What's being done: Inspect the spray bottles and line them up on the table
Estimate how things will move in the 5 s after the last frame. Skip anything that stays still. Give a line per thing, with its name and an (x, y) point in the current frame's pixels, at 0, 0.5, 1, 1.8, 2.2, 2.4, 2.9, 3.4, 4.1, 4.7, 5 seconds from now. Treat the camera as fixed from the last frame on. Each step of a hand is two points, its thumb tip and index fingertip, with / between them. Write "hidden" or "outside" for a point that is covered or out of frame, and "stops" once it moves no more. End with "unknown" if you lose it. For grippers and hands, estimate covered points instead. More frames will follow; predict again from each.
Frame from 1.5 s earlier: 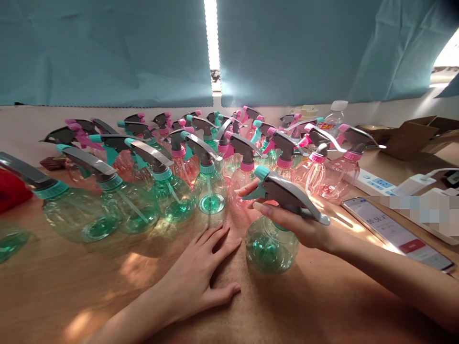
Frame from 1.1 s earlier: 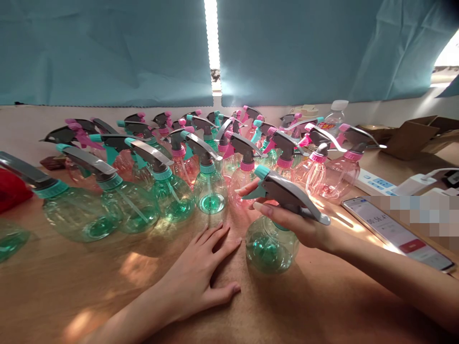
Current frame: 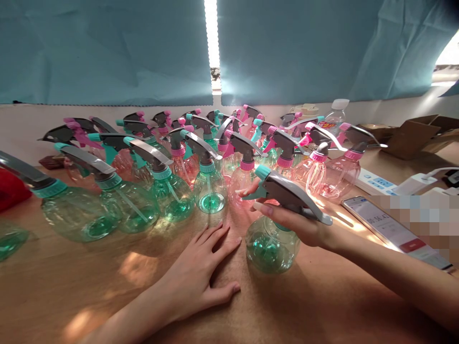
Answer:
green spray bottle: (273, 234) (276, 234) (275, 234) (274, 233) (274, 233) (274, 233) (275, 234) (274, 234) (278, 234) (280, 235) (284, 233)
right hand: (254, 209)/(247, 198) (260, 207)/(260, 209) (260, 213)/(249, 200) (258, 210)/(242, 189) (257, 210)/(244, 191) (257, 210)/(246, 191) (257, 210)/(244, 191) (256, 210)/(242, 188) (261, 205)/(273, 217) (257, 211)/(248, 198) (258, 209)/(247, 195)

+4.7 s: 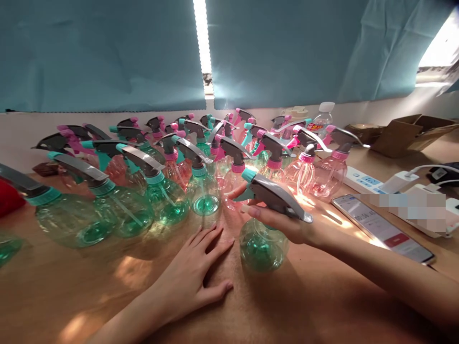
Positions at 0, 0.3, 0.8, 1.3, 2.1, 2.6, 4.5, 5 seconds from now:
green spray bottle: (265, 235) (265, 234) (259, 235) (231, 250) (31, 299) (28, 256) (35, 231) (35, 231)
green spray bottle: (68, 212) (68, 212) (68, 212) (68, 212) (68, 212) (68, 212) (141, 311) (270, 255)
left hand: (227, 284)/(235, 241) (229, 281)/(236, 240) (247, 274)/(243, 224) (239, 286)/(214, 234) outside outside outside/(137, 282) (289, 300)/(266, 225)
right hand: (244, 213)/(236, 200) (244, 211)/(235, 198) (246, 200)/(255, 198) (208, 223)/(212, 226) outside outside outside/(60, 286) (249, 253)/(245, 222)

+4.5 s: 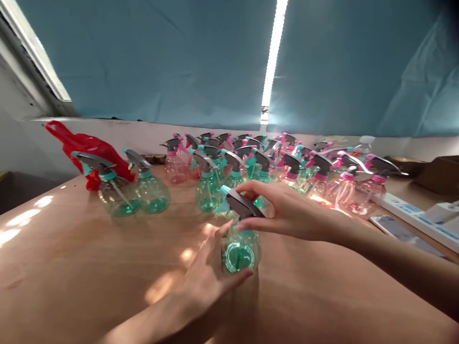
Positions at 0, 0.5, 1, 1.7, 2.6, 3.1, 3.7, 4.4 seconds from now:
green spray bottle: (241, 241) (323, 231) (318, 218) (324, 213) stops
left hand: (254, 268)/(241, 222) (340, 258)/(322, 208) (309, 243)/(304, 205) (296, 242)/(293, 218) (292, 237)/(288, 218) stops
right hand: (239, 228)/(233, 201) (325, 208)/(317, 196) (318, 188)/(329, 188) (320, 188)/(320, 192) (319, 191)/(312, 185) (315, 194)/(310, 183) (315, 200)/(305, 180) (320, 201)/(303, 180)

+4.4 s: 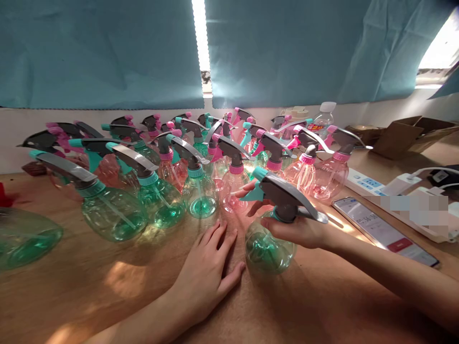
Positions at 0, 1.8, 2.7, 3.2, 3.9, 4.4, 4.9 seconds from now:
right hand: (264, 219)/(234, 192) (263, 221)/(241, 199) (256, 220)/(234, 188) (259, 218)/(231, 194) (263, 221)/(232, 197) (264, 219)/(239, 200) (263, 219)/(252, 208)

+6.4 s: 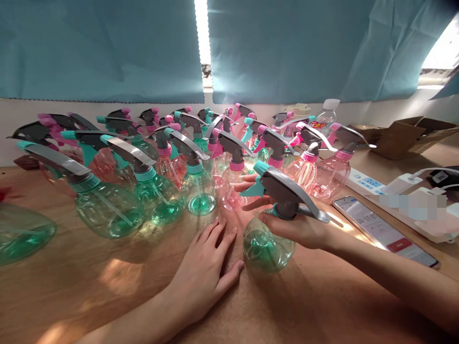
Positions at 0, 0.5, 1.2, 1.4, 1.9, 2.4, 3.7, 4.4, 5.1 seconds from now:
green spray bottle: (270, 233) (268, 231) (270, 231) (270, 230) (270, 229) (270, 230) (270, 231) (270, 235) (294, 303)
left hand: (240, 261)/(237, 231) (239, 262)/(238, 230) (239, 261)/(238, 229) (240, 261)/(238, 230) (239, 261)/(237, 229) (239, 261)/(237, 229) (240, 260)/(237, 229) (241, 260)/(239, 231) (233, 288)/(240, 260)

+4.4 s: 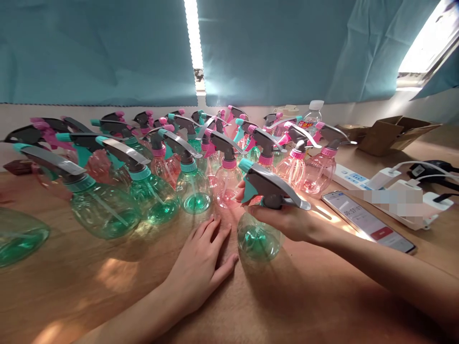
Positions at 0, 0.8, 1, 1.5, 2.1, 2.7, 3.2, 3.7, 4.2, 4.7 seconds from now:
green spray bottle: (260, 226) (280, 282) (264, 304) outside (30, 271) (59, 228) (54, 219) stops
green spray bottle: (103, 204) (103, 204) (103, 204) (103, 204) (103, 204) (101, 217) (91, 236) (126, 295) (222, 267) (251, 243)
left hand: (236, 254)/(233, 227) (228, 279)/(234, 252) (226, 317)/(231, 277) outside/(99, 330) (5, 296)/outside (48, 241)/(5, 221) (4, 266)/outside unknown
right hand: (246, 207)/(241, 197) (259, 267)/(235, 254) (243, 286)/(216, 282) outside/(33, 309) outside (48, 181)/(45, 155) (3, 205)/(15, 174) (9, 288)/(26, 230) (197, 315)/(190, 232) (226, 221)/(237, 208)

